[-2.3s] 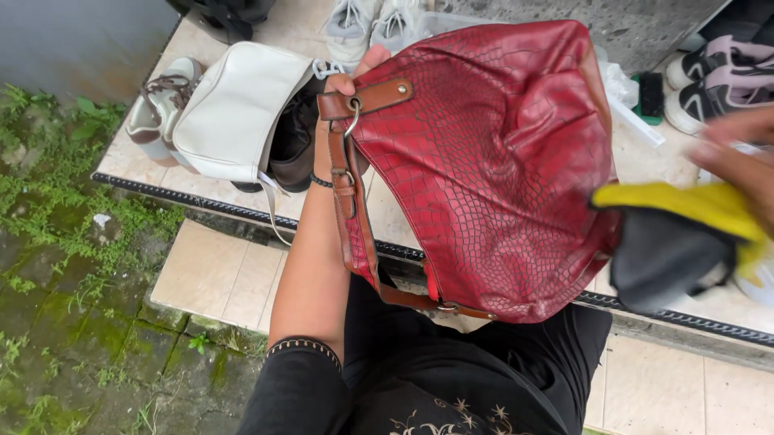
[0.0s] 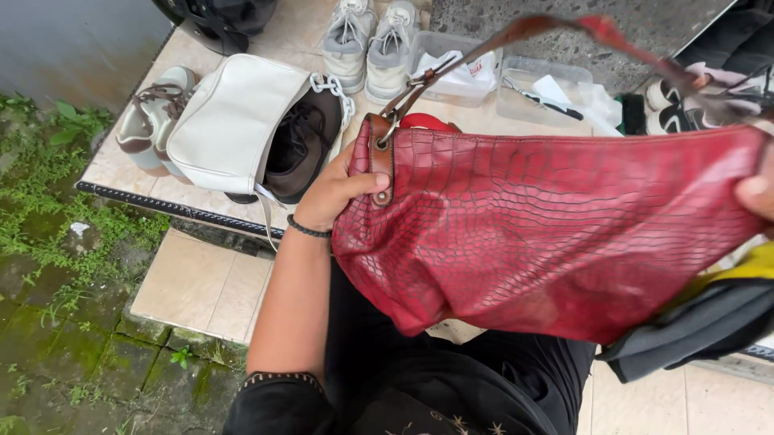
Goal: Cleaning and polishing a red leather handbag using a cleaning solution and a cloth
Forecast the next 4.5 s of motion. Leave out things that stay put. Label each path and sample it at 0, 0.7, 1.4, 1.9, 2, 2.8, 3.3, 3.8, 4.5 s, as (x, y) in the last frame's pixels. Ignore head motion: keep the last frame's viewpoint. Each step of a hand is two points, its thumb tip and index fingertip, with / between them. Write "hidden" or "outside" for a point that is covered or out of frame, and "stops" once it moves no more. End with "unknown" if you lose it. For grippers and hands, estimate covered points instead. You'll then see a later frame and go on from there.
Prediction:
red leather handbag: (538, 230) (503, 221) (493, 226) (500, 228) stops
yellow and gray cloth: (699, 317) (699, 317) (699, 317) (699, 317) (699, 317) (699, 317) (699, 317) (677, 193) (503, 160)
left hand: (387, 182)/(389, 146) (413, 146)/(402, 115) (407, 155)/(396, 144) (427, 157)/(423, 141) (460, 192)/(452, 162) (467, 234)/(451, 183) (524, 234)/(508, 200) (514, 222)/(496, 177) (419, 160)/(416, 134)
right hand: (720, 194)/(704, 167) (605, 177)/(628, 183) (581, 188)/(599, 192) (634, 178)/(651, 181) (612, 192)/(625, 201) (577, 236)/(603, 230) (548, 222)/(554, 208) (670, 120)/(669, 116) (506, 179)/(511, 162)

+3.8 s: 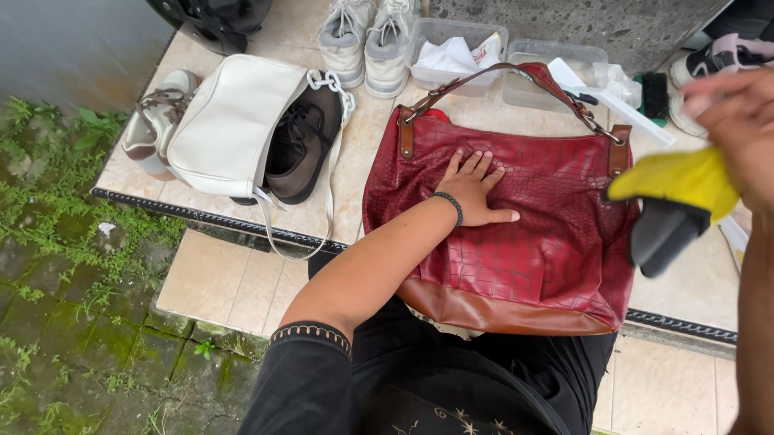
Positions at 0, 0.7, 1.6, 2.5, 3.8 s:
yellow and gray cloth: (675, 203) (505, 153) (548, 206) (522, 179) (522, 179)
white long-handled brush: (610, 101) (610, 101) (610, 101) (610, 101) (637, 39)
left hand: (520, 217)/(503, 169) (422, 154)/(418, 127) (420, 156)/(421, 128) (511, 212)/(505, 189) (510, 218)/(508, 187)
right hand: (691, 103)/(690, 99) (514, 170)/(519, 151) (564, 209)/(557, 194) (601, 145)/(605, 136) (656, 79)/(665, 64)

